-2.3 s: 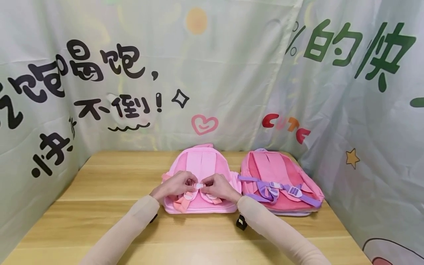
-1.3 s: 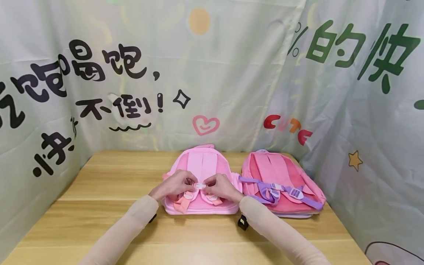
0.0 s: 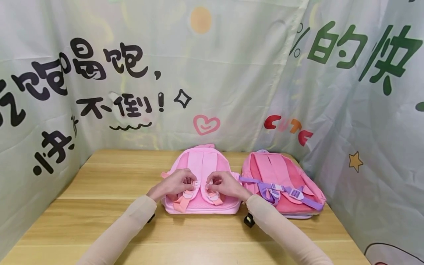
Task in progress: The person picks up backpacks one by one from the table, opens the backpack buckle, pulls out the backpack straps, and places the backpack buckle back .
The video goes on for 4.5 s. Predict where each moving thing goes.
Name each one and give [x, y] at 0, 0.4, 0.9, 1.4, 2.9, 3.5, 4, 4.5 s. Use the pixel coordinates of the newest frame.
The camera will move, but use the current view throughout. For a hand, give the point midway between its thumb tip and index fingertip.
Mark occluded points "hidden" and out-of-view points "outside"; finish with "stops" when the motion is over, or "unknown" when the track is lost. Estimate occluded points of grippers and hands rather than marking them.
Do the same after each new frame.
right hand: [210, 188] [210, 189] [201, 186] [200, 187] stops

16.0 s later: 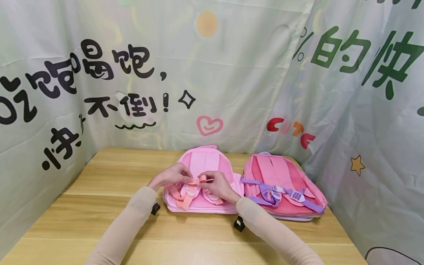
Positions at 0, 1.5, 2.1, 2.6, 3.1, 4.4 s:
left hand: [196, 182] [197, 181] [197, 181] [199, 181] [198, 182] [204, 185]

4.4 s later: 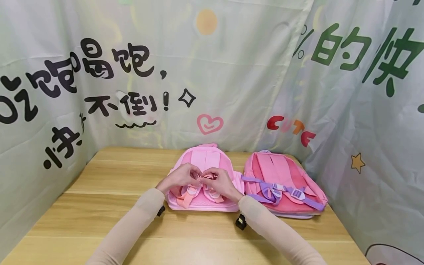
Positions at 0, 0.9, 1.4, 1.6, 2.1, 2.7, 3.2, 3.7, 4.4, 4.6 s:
right hand: [204, 179] [211, 174] [217, 170] [218, 168] [219, 173] [214, 179] [208, 182] stops

